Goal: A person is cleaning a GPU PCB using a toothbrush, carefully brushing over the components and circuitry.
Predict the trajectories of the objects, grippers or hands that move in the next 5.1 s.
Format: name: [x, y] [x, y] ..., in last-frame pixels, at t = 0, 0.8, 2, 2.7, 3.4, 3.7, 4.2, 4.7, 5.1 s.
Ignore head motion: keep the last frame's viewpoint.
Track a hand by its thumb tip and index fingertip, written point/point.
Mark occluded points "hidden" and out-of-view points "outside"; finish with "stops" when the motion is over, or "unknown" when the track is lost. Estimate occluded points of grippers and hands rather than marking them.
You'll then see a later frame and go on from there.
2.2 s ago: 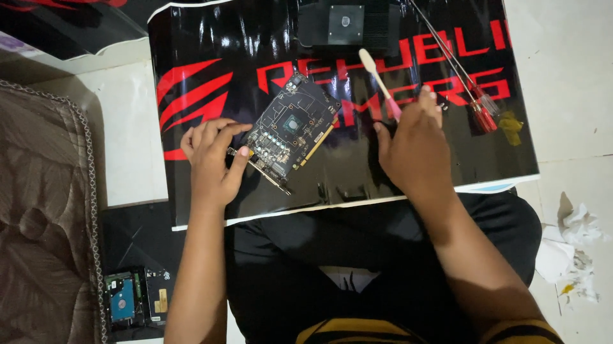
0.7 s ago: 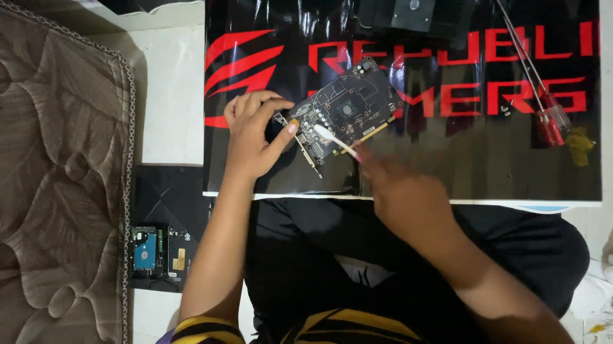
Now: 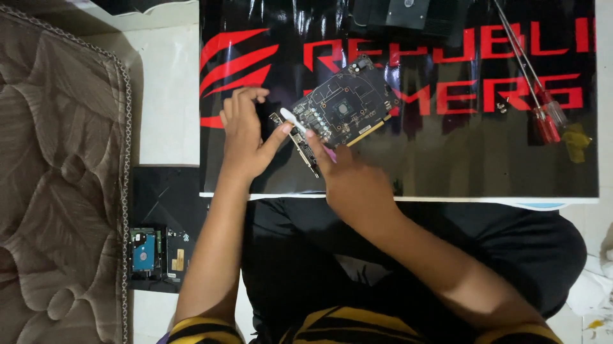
pink and white toothbrush: [314, 138] [334, 136] [357, 152] [324, 147] [314, 154] [314, 153] [325, 151] [322, 148] [319, 143]
left hand: [293, 124]/[267, 95] [296, 124]/[273, 106] [289, 125]/[292, 105] stops
right hand: [337, 167]/[311, 133] [357, 171]/[331, 131] [382, 192]/[358, 145] [352, 186]/[321, 146] [336, 184]/[313, 150] [335, 183]/[313, 148] [345, 185]/[320, 146] [343, 183]/[320, 144] [342, 177]/[317, 140]

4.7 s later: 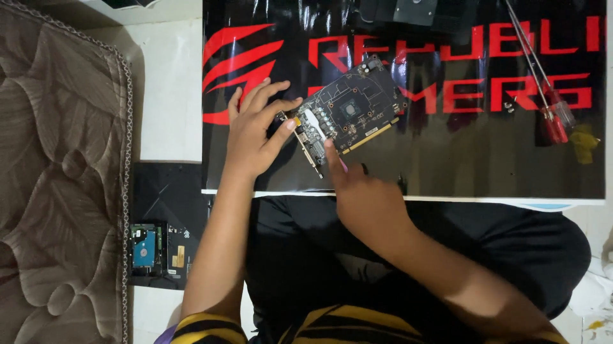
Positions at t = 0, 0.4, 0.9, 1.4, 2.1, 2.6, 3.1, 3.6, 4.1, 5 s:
pink and white toothbrush: [330, 146] [327, 142] [339, 119] [329, 135] [359, 107] [391, 107] [397, 113] [416, 92] [410, 100] [390, 103]
left hand: [297, 119]/[302, 105] [298, 118]/[301, 105] [298, 124]/[289, 104] [298, 122]/[282, 117] [299, 123]/[282, 117] [301, 123]/[285, 118] [293, 114]/[285, 99] [322, 188]/[292, 89] [320, 177]/[292, 95] [316, 174]/[291, 97]
right hand: [350, 181]/[328, 142] [350, 176]/[325, 138] [359, 149]/[335, 116] [352, 165]/[329, 137] [379, 145]/[355, 109] [412, 143]/[387, 108] [415, 152]/[392, 113] [425, 129]/[410, 92] [422, 143]/[407, 98] [409, 140]/[389, 104]

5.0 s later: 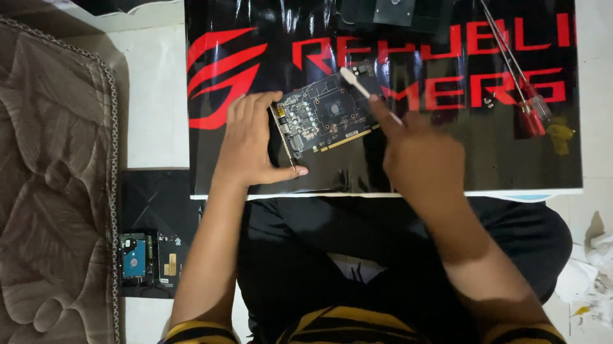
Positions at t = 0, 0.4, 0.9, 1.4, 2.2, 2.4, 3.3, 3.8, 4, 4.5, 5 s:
black graphics card PCB: [328, 111] [328, 112] [323, 107] [319, 102] [317, 104] [317, 104] [317, 103] [317, 100] [316, 98] [317, 97] [327, 103]
pink and white toothbrush: [375, 100] [373, 104] [418, 84] [411, 113] [410, 116] [412, 117] [385, 118] [386, 127] [384, 153] [392, 149] [372, 158]
left hand: [306, 174]/[278, 98] [307, 176]/[278, 97] [276, 145]/[262, 84] [268, 117]/[260, 86] [294, 129]/[258, 90] [295, 129]/[258, 90] [295, 128]/[257, 89] [295, 127]/[256, 89] [295, 126]/[258, 91] [298, 126]/[261, 76] [308, 145]/[271, 90]
right hand: [396, 137]/[375, 102] [389, 144]/[372, 103] [440, 123]/[424, 81] [439, 134]/[416, 112] [436, 136]/[415, 116] [446, 141]/[419, 117] [401, 156]/[391, 114] [405, 166]/[391, 124] [409, 191]/[388, 147] [417, 190]/[397, 142] [397, 198]/[376, 152]

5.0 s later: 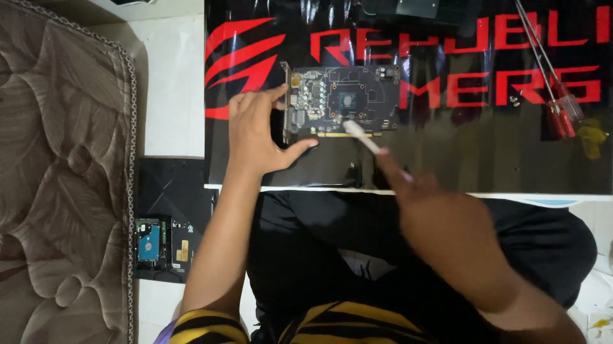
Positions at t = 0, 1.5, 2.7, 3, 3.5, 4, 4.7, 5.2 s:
pink and white toothbrush: [384, 157] [367, 163] [366, 158] [376, 153] [376, 154] [344, 168] [336, 167] [345, 179]
left hand: [319, 143]/[284, 87] [323, 175]/[288, 75] [324, 171]/[292, 77] stops
right hand: [409, 199]/[389, 151] [395, 203]/[372, 158] [384, 188]/[371, 150] [393, 191]/[380, 147] [390, 191]/[381, 147] [371, 202]/[348, 160] [357, 205]/[341, 160] [372, 217]/[351, 170]

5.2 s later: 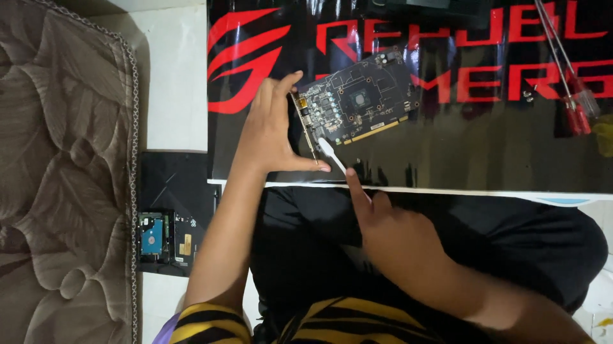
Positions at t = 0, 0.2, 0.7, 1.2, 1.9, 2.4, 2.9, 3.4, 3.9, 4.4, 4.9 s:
pink and white toothbrush: [350, 177] [341, 166] [343, 174] [339, 163] [332, 142] [332, 154] [348, 160] [348, 150] [360, 153] [351, 146] [346, 142]
left hand: [332, 170]/[298, 74] [332, 171]/[297, 74] [331, 171]/[296, 74] [331, 170]/[295, 72] [330, 173]/[298, 75] [329, 174]/[296, 75] [329, 173]/[295, 75] [328, 171]/[286, 91] [334, 168]/[285, 100] [332, 169]/[289, 77] [333, 170]/[289, 83]
right hand: [377, 215]/[356, 168] [362, 205]/[346, 160] [366, 214]/[350, 168] [358, 198]/[346, 158] [346, 172]/[333, 135] [345, 183]/[333, 148] [365, 190]/[351, 154] [373, 187]/[348, 144] [383, 190]/[359, 146] [373, 180]/[348, 142] [366, 180]/[344, 139]

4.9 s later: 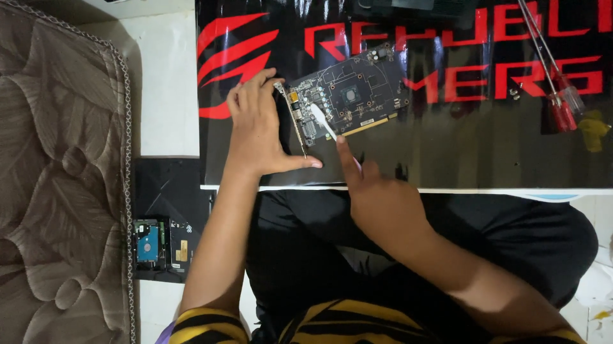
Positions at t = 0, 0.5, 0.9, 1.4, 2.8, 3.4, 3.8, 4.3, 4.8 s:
black graphics card PCB: [343, 97] [343, 98] [343, 99] [344, 99] [325, 118] stops
pink and white toothbrush: [340, 141] [324, 121] [321, 122] [322, 130] [355, 90] [355, 94] [354, 91] [358, 94] [366, 103]
left hand: [328, 170]/[282, 83] [326, 166]/[283, 87] [325, 165]/[282, 87] [327, 163]/[283, 86] [281, 105]/[281, 77] stops
right hand: [361, 178]/[338, 138] [344, 156]/[324, 117] [341, 156]/[320, 120] [344, 164]/[324, 125] [374, 117]/[352, 86] [376, 122]/[356, 93] [376, 121]/[355, 89] [383, 120]/[361, 90] [390, 130]/[367, 103]

